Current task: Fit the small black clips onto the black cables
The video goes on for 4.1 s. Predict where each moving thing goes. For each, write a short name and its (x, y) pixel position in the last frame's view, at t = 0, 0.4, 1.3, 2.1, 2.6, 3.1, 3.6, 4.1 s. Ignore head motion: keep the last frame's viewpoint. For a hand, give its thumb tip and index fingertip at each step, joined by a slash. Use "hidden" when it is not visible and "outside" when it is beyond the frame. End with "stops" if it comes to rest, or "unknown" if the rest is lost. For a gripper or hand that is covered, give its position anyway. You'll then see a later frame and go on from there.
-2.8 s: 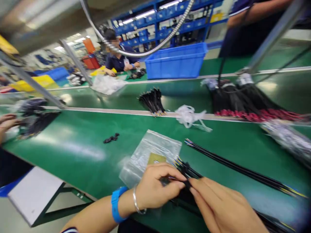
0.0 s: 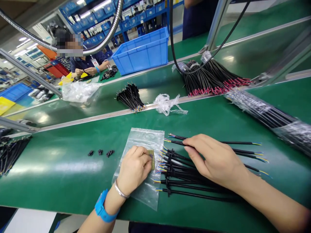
black cable with coloured wire ends: (216, 155) (208, 175) (205, 186) (209, 185) (214, 173) hidden hidden hidden
small black clip: (150, 157) (154, 158) (168, 179) (170, 173) (176, 160) hidden hidden hidden
small black clip: (111, 152) (111, 152) (111, 152) (111, 152) (111, 150) (112, 148) (112, 145) (152, 158)
left hand: (149, 160)/(152, 163) (153, 155)/(149, 160) (175, 192)/(170, 176) (165, 177)/(168, 164) (136, 153)/(138, 145) (111, 149)/(113, 149) (115, 147)/(113, 143) (149, 159)/(155, 151)
right hand: (189, 148)/(184, 144) (178, 165)/(172, 165) (179, 180)/(174, 186) (178, 173)/(178, 183) (185, 164)/(182, 168) (186, 150)/(183, 150) (191, 142)/(189, 142) (193, 139)/(189, 134)

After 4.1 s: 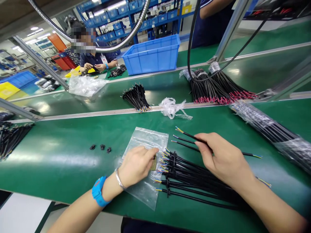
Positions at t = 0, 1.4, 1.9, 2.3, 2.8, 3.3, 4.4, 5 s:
black cable with coloured wire ends: (221, 153) (212, 174) (213, 175) (211, 175) (213, 178) (215, 178) (203, 181) (209, 183)
small black clip: (155, 157) (156, 155) (158, 157) (156, 157) (157, 156) (160, 158) (171, 176) (172, 172)
left hand: (151, 158)/(159, 151) (157, 154)/(152, 148) (157, 154)/(152, 149) (157, 154)/(151, 150) (156, 158)/(152, 150) (156, 160)/(152, 152) (179, 191)/(174, 175) (169, 177)/(169, 165)
right hand: (198, 143)/(194, 137) (185, 164)/(179, 160) (185, 164)/(180, 159) (185, 168)/(174, 160) (187, 170)/(172, 162) (188, 169)/(175, 159) (181, 178)/(176, 185) (181, 174)/(177, 181)

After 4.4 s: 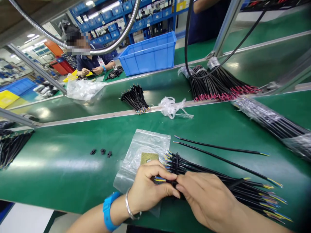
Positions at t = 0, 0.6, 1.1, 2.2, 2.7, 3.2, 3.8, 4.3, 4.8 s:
black cable with coloured wire ends: (209, 188) (215, 189) (218, 170) hidden hidden hidden hidden hidden hidden
black cable with coloured wire ends: (228, 162) (228, 162) (228, 162) (211, 154) (227, 164) (231, 172) (222, 181) (218, 180) (215, 188)
small black clip: (109, 154) (109, 154) (110, 153) (110, 152) (134, 152) (144, 156) (160, 161) (169, 175) (178, 186)
left hand: (184, 199)/(177, 181) (172, 183)/(172, 170) (133, 148)/(130, 135) (110, 154)/(113, 151) (132, 152)/(134, 152) (153, 167)/(160, 164) (155, 160)/(147, 154) (169, 185)/(165, 169) (178, 194)/(179, 181)
right hand: (185, 185)/(181, 192) (185, 180)/(182, 187) (189, 154)/(183, 152) (196, 152)/(194, 145) (195, 152)/(189, 149) (194, 158)/(187, 154) (185, 171)/(179, 169) (186, 184)/(179, 179) (192, 188)/(185, 194)

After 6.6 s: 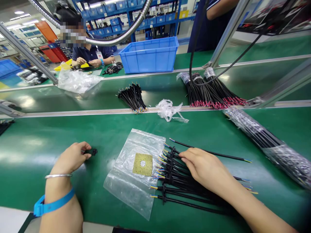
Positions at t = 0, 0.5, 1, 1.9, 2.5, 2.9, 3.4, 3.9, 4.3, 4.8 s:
black cable with coloured wire ends: (211, 153) (210, 152) (212, 169) (213, 178) (203, 186) (203, 186) (204, 188) (198, 188) (197, 188) (198, 185)
small black clip: (86, 151) (104, 142) (147, 163) (150, 163) (153, 163) (153, 164) (160, 171) (168, 181) (165, 185) (164, 179)
left hand: (89, 154)/(91, 151) (107, 145)/(105, 142) (146, 165)/(145, 158) (151, 167)/(147, 171) (150, 157)/(147, 164) (149, 159)/(148, 166) (158, 176)/(151, 167) (168, 192)/(164, 178) (167, 194)/(166, 180) (170, 197)/(166, 171)
right hand: (186, 156)/(180, 157) (188, 147)/(185, 145) (190, 151)/(187, 151) (186, 163)/(180, 163) (176, 172)/(169, 172) (175, 175)/(170, 175) (174, 176)/(168, 175) (178, 184)/(169, 187) (175, 188)/(168, 194) (172, 180)/(169, 187)

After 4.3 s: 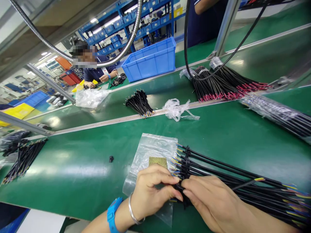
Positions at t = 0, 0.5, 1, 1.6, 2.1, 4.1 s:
black cable with coloured wire ends: (221, 191) (219, 187) (221, 185) (236, 174) (234, 172) hidden
small black clip: (179, 186) (178, 179) (179, 178) (188, 154) (187, 153) hidden
left hand: (185, 197)/(181, 182) (188, 200)/(180, 172) (174, 182)/(173, 171) (158, 163)/(160, 159) (152, 159)/(155, 157) (112, 144)/(113, 141)
right hand: (192, 190)/(186, 197) (188, 181)/(187, 189) (186, 179)/(183, 185) (197, 157)/(195, 158) (194, 157)/(190, 158) (128, 106)/(132, 102)

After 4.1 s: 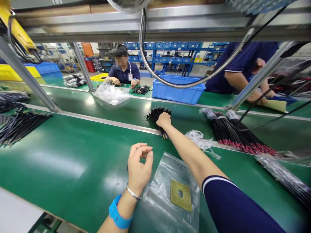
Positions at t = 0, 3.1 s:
bundle of short black cables: (159, 120) (122, 83)
left hand: (151, 153)/(151, 150) (94, 129)/(89, 121)
right hand: (156, 118)/(160, 116) (126, 91)/(123, 93)

